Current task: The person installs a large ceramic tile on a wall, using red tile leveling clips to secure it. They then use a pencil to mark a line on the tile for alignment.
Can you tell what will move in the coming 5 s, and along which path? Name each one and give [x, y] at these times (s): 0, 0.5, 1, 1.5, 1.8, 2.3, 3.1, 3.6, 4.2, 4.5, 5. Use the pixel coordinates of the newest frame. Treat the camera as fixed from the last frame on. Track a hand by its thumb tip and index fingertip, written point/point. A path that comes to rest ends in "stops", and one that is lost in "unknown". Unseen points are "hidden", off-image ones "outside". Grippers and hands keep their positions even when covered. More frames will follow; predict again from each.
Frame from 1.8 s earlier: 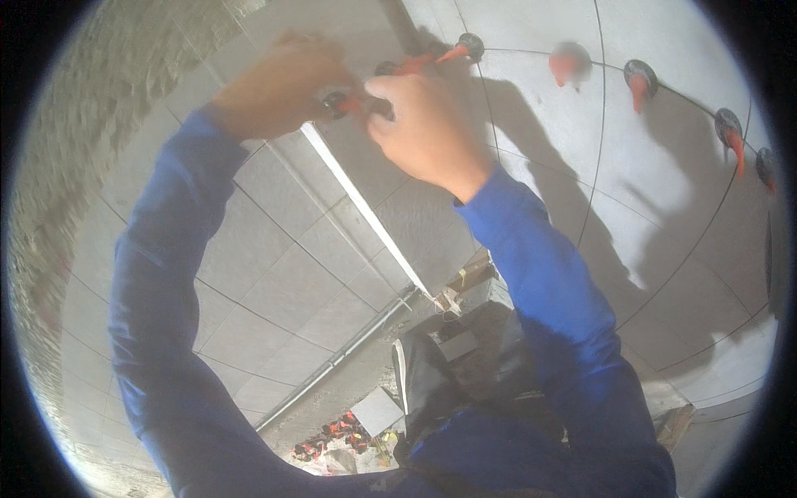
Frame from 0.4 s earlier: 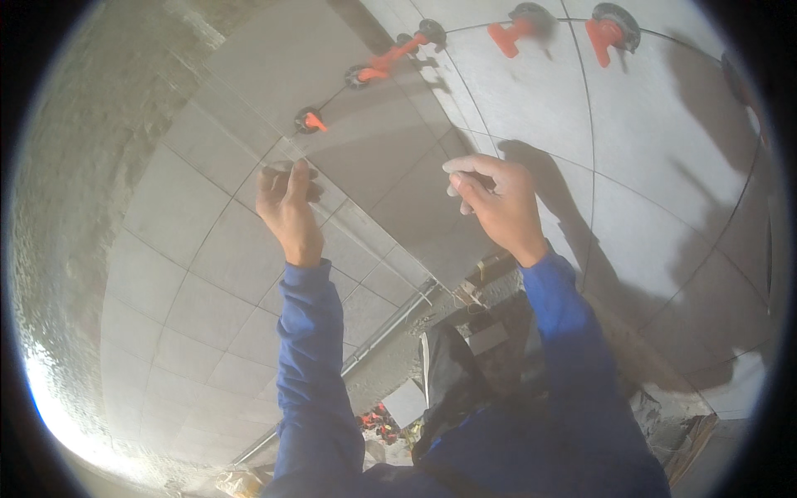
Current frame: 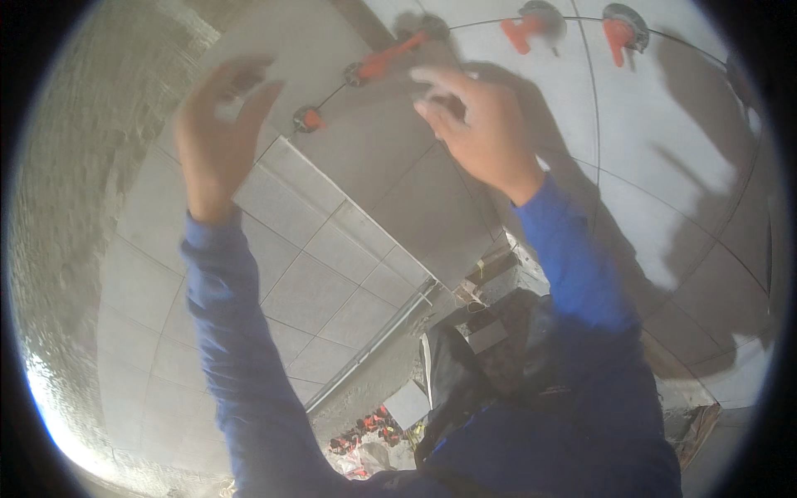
left hand: [268, 89]/[261, 64] [341, 83]/[358, 72] [373, 82]/[357, 68] [365, 65]/[382, 47] [357, 64]/[363, 57] [350, 65]/[367, 45] [340, 66]/[349, 56] [193, 79]/[179, 61] [186, 116]/[178, 97] [196, 124]/[187, 99] [205, 135]/[195, 104]
right hand: [429, 104]/[420, 78] [411, 82]/[378, 71] [399, 79]/[383, 69] [401, 76]/[386, 67] [399, 81]/[381, 72] [401, 82]/[379, 72] [404, 80]/[379, 63] [489, 269]/[487, 259] [523, 314]/[520, 306] [523, 315]/[519, 309] [501, 345]/[496, 341]

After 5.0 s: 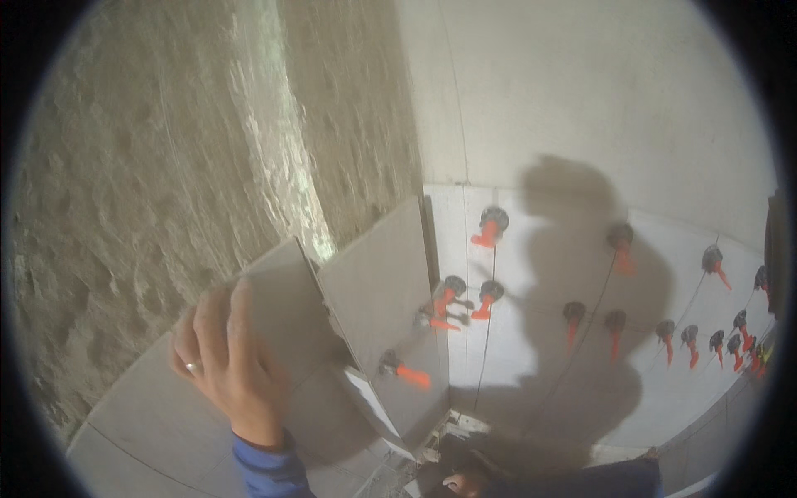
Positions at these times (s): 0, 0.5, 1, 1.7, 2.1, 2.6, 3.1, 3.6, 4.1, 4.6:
left hand: [238, 329]/[236, 284] [189, 295]/[199, 251] [202, 294]/[205, 251] [222, 291]/[211, 251] [208, 270]/[195, 232] [195, 254]/[171, 210] [185, 244]/[160, 199] [172, 234]/[149, 185] [167, 234]/[143, 185] [202, 269]/[172, 229]
right hand: [444, 485]/[437, 482] [450, 488]/[446, 486] [454, 478]/[452, 479] [455, 466]/[453, 464] [451, 469]/[449, 466] [446, 474]/[444, 473] [442, 487]/[438, 484] [438, 492]/[433, 489] [437, 490]/[433, 488] [441, 475]/[441, 473]

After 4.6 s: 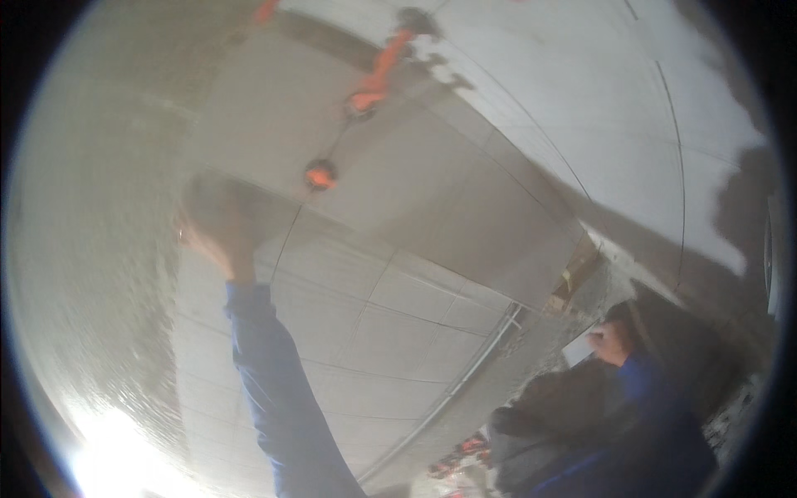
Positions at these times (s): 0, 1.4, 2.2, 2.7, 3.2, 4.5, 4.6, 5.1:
narrow light grey tile piece: [579, 349] [579, 349] [579, 349] [581, 347] [550, 380] [462, 362] [447, 348] [271, 239]
left hand: [224, 186]/[193, 180] [294, 340]/[281, 334] [520, 481]/[520, 478] outside [505, 461]/[488, 449] [420, 343]/[425, 325] [407, 326]/[400, 298] [344, 249]/[276, 233]
right hand: [589, 339]/[591, 336] [623, 329]/[621, 324] [604, 347]/[598, 325] [600, 351]/[583, 330] [551, 376]/[546, 366] [469, 369]/[471, 334] [451, 347]/[456, 322] [275, 229]/[289, 209]

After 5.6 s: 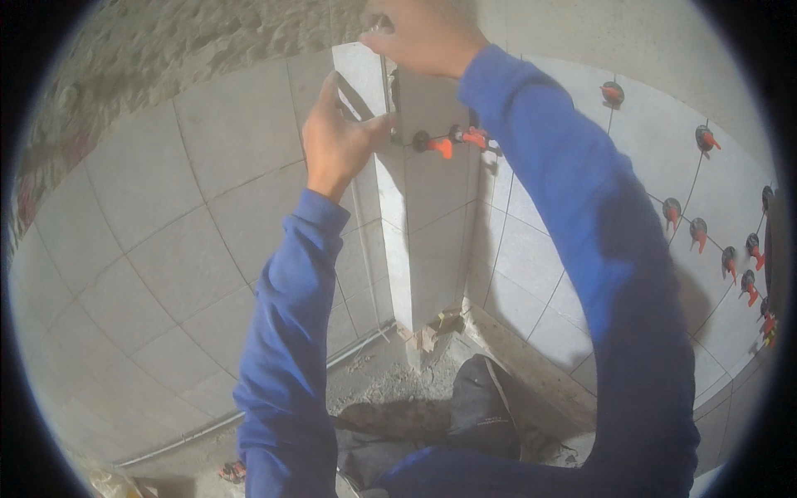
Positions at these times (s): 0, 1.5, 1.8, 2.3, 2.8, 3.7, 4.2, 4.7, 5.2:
narrow light grey tile piece: [364, 85] [380, 91] [383, 92] [384, 92] [385, 94] [376, 97] [385, 96] stops
left hand: [391, 121]/[340, 82] [381, 155]/[381, 118] [391, 177]/[390, 138] [396, 185]/[392, 144] [396, 186]/[390, 144] [374, 191]/[375, 149] [392, 189]/[389, 150] [406, 191]/[399, 152] [418, 198]/[412, 152]
right hand: [372, 40]/[379, 28] [383, 24]/[385, 25] [387, 24]/[392, 27] [391, 22]/[396, 25] [391, 28]/[396, 26] [360, 30]/[358, 33] [394, 28]/[395, 26] [404, 36]/[413, 28] [417, 36]/[419, 32]

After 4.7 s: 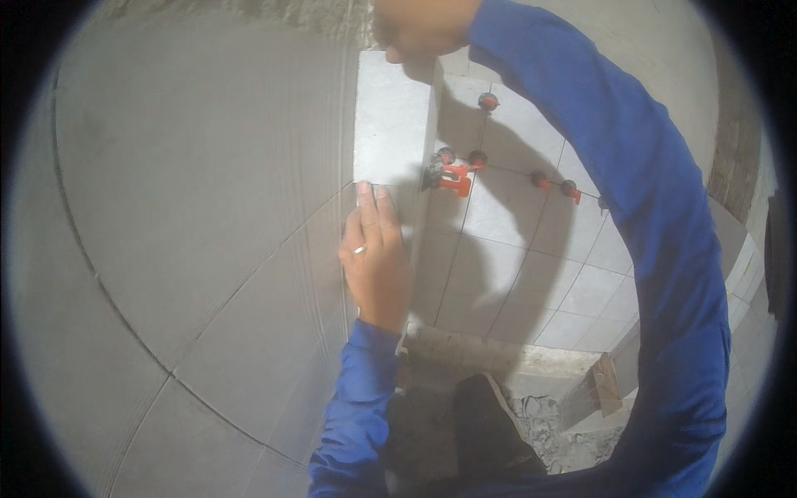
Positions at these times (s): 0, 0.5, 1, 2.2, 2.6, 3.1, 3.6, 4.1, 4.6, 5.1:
left hand: [382, 237]/[377, 191] [391, 241]/[390, 191] [391, 240]/[392, 193] [394, 237]/[389, 187] [389, 239]/[386, 188] [392, 238]/[384, 188] [391, 238]/[385, 187] [394, 239]/[386, 187] stops
right hand: [398, 48]/[401, 40] [416, 51]/[412, 46] [414, 48]/[413, 44] [430, 56]/[421, 48] [425, 57]/[424, 49] [422, 57]/[421, 49] [411, 50]/[416, 44] [406, 51]/[412, 43] [404, 55]/[412, 49] [406, 62]/[411, 53]

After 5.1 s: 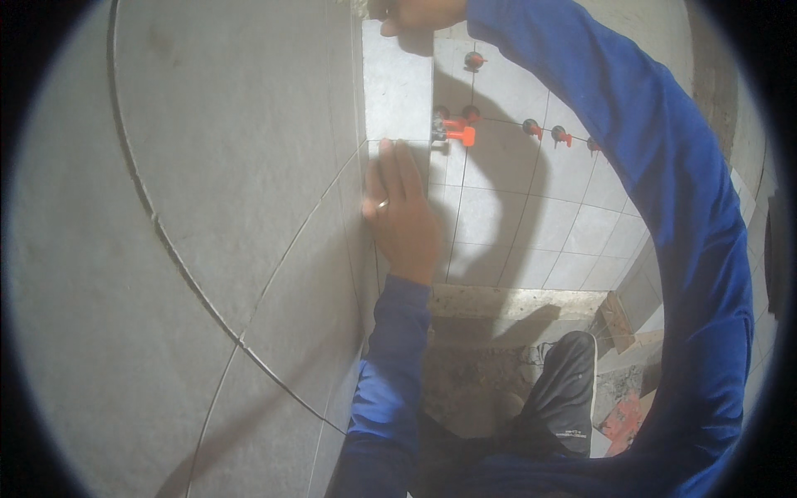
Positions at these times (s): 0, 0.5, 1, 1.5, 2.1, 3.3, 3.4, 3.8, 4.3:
narrow light grey tile piece: [398, 80] [395, 82] [393, 77] [390, 62] [388, 61] [400, 69] [398, 71] [393, 78] [388, 80]
yellow pencil: hidden hidden hidden hidden [575, 208] [391, 122] [387, 121] [369, 134] [368, 132]
left hand: [409, 198]/[398, 144] [407, 195]/[407, 135] [419, 159]/[426, 104] [406, 164]/[412, 105] [406, 157]/[409, 103] [387, 102]/[379, 100] [379, 99]/[375, 103] [372, 91]/[361, 104] [387, 88]/[369, 100]
right hand: [400, 28]/[402, 20] [391, 27]/[386, 17] [389, 14]/[371, 2] unknown

